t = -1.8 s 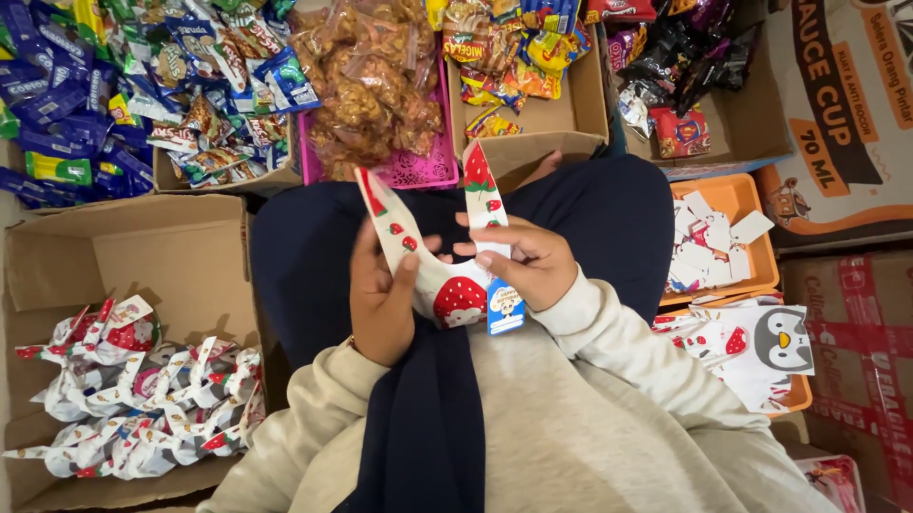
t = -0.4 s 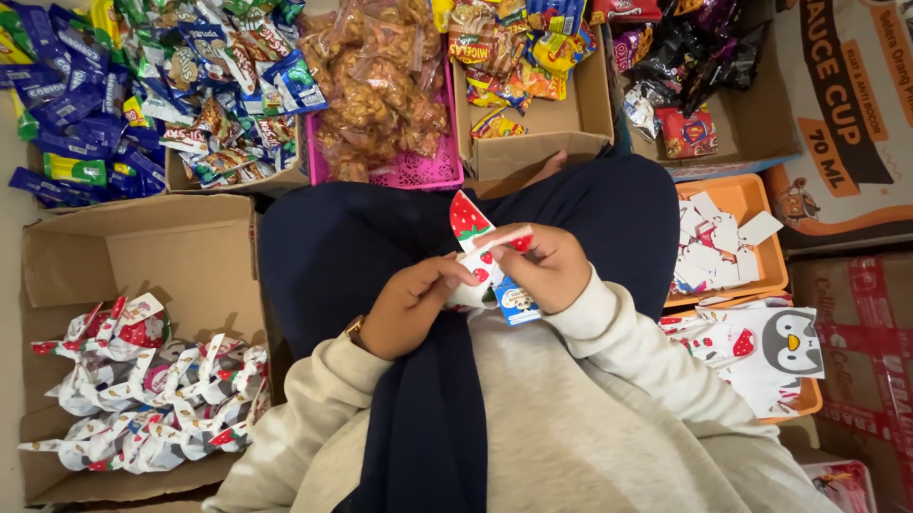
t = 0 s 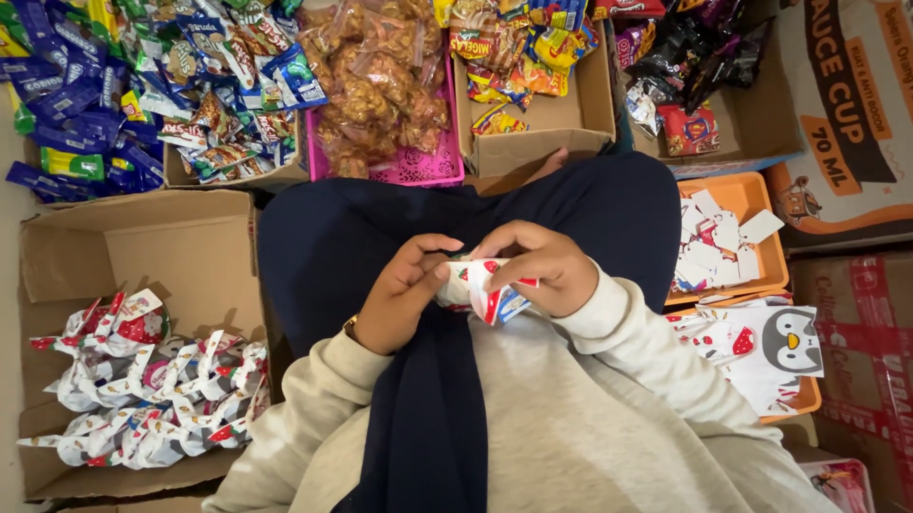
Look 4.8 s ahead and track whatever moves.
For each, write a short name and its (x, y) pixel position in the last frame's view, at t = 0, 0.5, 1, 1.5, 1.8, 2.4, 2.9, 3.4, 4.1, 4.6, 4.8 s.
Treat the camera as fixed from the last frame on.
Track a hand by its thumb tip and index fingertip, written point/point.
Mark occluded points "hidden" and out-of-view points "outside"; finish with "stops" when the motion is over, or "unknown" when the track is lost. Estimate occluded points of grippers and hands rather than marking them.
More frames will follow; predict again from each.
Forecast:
white strawberry-print treat bag with blue tag: (479, 288) (471, 288) (469, 292) (456, 285) (455, 283) (473, 293) (467, 294) (447, 286) (435, 302) (233, 286) (193, 311)
left hand: (444, 267)/(455, 244) (446, 275)/(449, 216) (454, 276)/(463, 261) (424, 245)/(433, 236) (419, 243)/(430, 235) (489, 317)/(465, 218) (462, 282)/(465, 273) (439, 248)/(448, 248) (420, 268)/(430, 260) (195, 284)/(207, 268) (175, 309)/(165, 305)
right hand: (498, 278)/(485, 291) (485, 271)/(475, 268) (495, 280)/(478, 272) (487, 304)/(473, 299) (501, 304)/(483, 302) (474, 290)/(467, 274) (476, 261)/(467, 203) (475, 274)/(467, 252) (489, 335)/(457, 245) (569, 196)/(549, 193) (573, 189)/(552, 190)

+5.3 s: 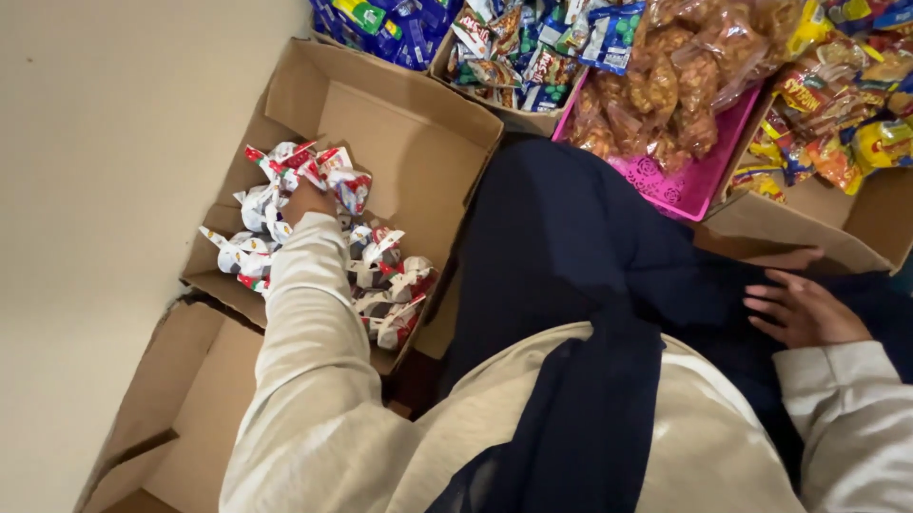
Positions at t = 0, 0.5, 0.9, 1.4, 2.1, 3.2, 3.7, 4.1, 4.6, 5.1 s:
white strawberry-print treat bag with blue tag: (347, 188) (345, 190) (358, 177) (342, 174) (404, 164) stops
white penguin-print treat bag: hidden hidden hidden hidden hidden outside outside (848, 372) (800, 290) (812, 296)
left hand: (331, 191)/(313, 185) (318, 180)/(302, 161) (375, 205)/(381, 203) (385, 203)/(359, 204) (391, 146)/(394, 150) (551, 130)/(524, 134) (567, 141)/(549, 144) (675, 214)/(700, 176) (700, 244)/(703, 231) (705, 232)/(709, 233)
right hand: (798, 285)/(770, 272) (795, 285)/(769, 273) (796, 277)/(768, 266) (844, 288)/(814, 266) outside outside outside (809, 363)/(795, 329) (749, 338)/(769, 335) (770, 325)/(805, 306)

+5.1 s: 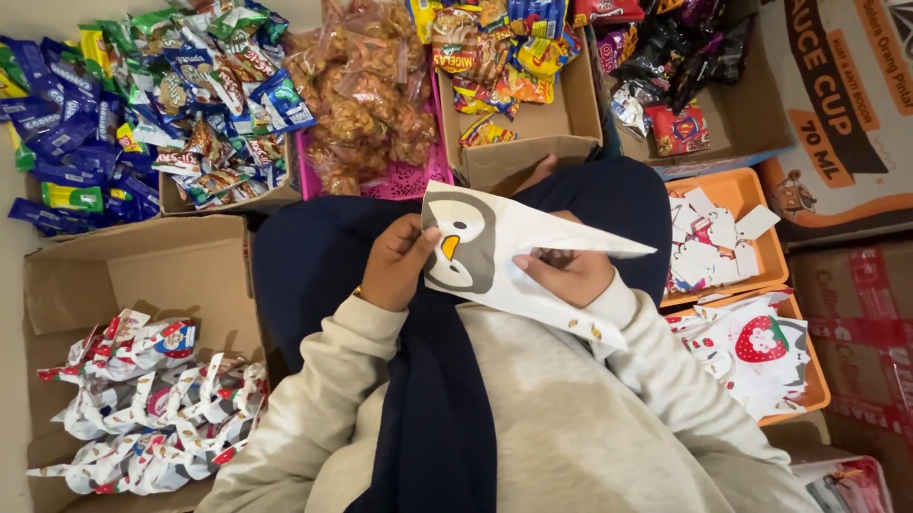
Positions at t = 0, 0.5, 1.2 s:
white penguin-print treat bag: (499, 252) (511, 271) (492, 279)
left hand: (434, 233)/(441, 230) (505, 287)/(486, 199) (463, 261)/(477, 257)
right hand: (524, 272)/(532, 243) (500, 250)/(509, 221) (516, 261)/(505, 256)

